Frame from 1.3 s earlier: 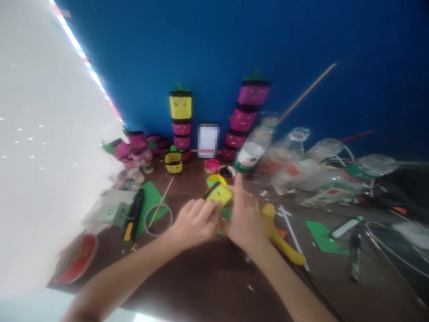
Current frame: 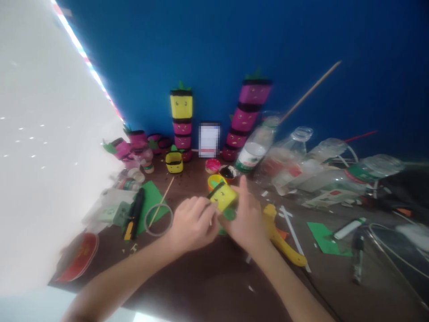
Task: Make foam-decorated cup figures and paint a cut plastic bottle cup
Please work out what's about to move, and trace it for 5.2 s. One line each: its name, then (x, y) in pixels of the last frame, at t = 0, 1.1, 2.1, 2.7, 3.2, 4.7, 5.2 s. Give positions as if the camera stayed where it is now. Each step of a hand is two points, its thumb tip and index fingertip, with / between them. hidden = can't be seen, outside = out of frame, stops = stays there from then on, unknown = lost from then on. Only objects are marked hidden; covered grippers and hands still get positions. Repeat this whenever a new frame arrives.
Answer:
short yellow foam cup with a face: (223, 197) (207, 185) (191, 186) (187, 180) stops
yellow hot glue gun: (278, 235) (278, 235) (278, 235) (278, 235) (274, 236) (336, 251) (342, 256)
left hand: (211, 214)/(216, 206) (202, 196)/(187, 174) (189, 195)/(178, 179) (183, 193)/(175, 173) (197, 221)/(196, 205) (197, 228)/(204, 221) (194, 223)/(202, 220)
right hand: (221, 206)/(244, 175) (199, 198)/(225, 174) (231, 195)/(233, 199) (318, 256)/(310, 253) (284, 251)/(285, 240) (349, 245)/(341, 236) (282, 199)/(279, 201)

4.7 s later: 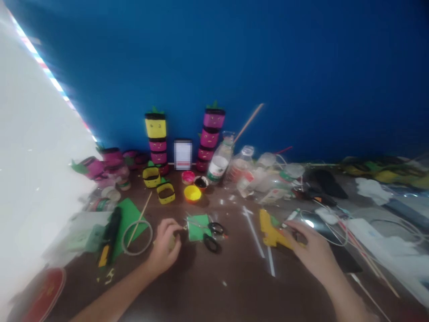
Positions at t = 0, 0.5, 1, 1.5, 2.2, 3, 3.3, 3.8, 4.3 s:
yellow hot glue gun: (276, 235) (281, 238) (281, 238) (281, 238) (281, 238) (281, 238) (281, 238) (268, 229) (275, 234)
right hand: (284, 229)/(281, 223) (244, 200)/(242, 202) (243, 199)/(242, 204) (247, 199)/(245, 202) (238, 199)/(237, 201) (231, 199)/(230, 199) (230, 200)/(231, 201) (254, 204)/(251, 202) (258, 237)/(254, 231)

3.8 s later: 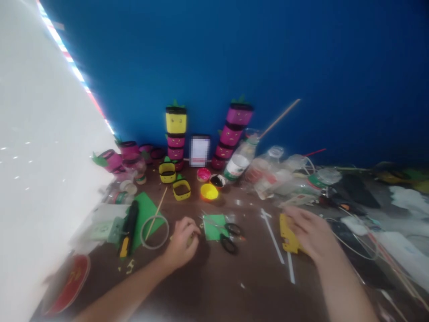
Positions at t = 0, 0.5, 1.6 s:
yellow hot glue gun: (291, 236) (298, 242) (298, 242)
left hand: (193, 236)/(199, 236) (193, 232)/(199, 233) (196, 229)/(198, 226)
right hand: (278, 209)/(273, 206) (282, 245)/(276, 237) (246, 237)/(243, 235)

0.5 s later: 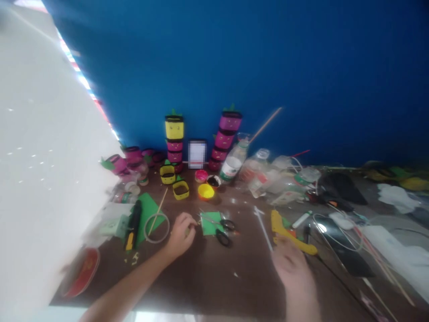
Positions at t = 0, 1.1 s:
right hand: (270, 237)/(266, 230) (239, 231)/(237, 230)

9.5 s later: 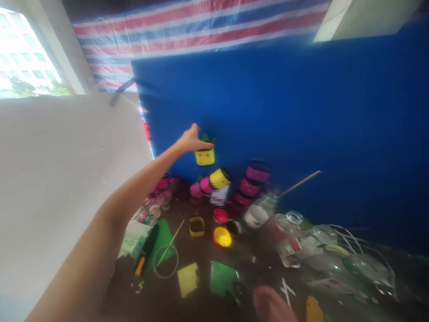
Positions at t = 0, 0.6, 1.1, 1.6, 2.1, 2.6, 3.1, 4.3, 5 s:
yellow foam cup with green leaves: (204, 154) (169, 203) (169, 216) (167, 213) stops
tall yellow foam cup with a face: (220, 179) (220, 179) (214, 182) (207, 177) (198, 165) (189, 162) (180, 161) (197, 178) (197, 181)
magenta foam cup with black rim: (207, 185) (207, 185) (207, 185) (202, 184) (199, 179) (192, 179) (185, 178) (197, 192) (198, 194)
magenta foam cup with black rim: (196, 191) (196, 191) (196, 191) (195, 191) (194, 191) (193, 191) (188, 190) (218, 197) (197, 165)
left hand: (213, 145)/(201, 130) (181, 201)/(174, 183) (180, 219)/(176, 204) (202, 195)/(200, 176) (202, 188)/(198, 172) (197, 187)/(191, 172) (191, 186)/(184, 172) (201, 198)/(196, 186) (201, 200)/(195, 185)

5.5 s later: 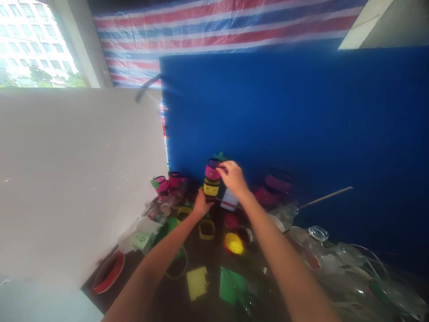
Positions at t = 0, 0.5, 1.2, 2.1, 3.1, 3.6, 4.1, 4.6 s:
yellow foam cup with green leaves: (184, 214) (184, 214) hidden (187, 213) (184, 217) (186, 211) (206, 215) (276, 184)
left hand: (213, 203)/(207, 188) (214, 197)/(208, 184) (202, 204)/(193, 186) (191, 219)/(184, 199) (188, 216)/(179, 196) (191, 211)/(184, 188) (209, 216)/(204, 187) (286, 187)/(271, 151)
right hand: (217, 167)/(217, 168) (219, 170)/(218, 170) (219, 172)/(218, 166) (265, 245)/(264, 235) (244, 228)/(243, 223) (253, 213)/(252, 208) (268, 175)/(302, 168) (324, 182)/(336, 181)

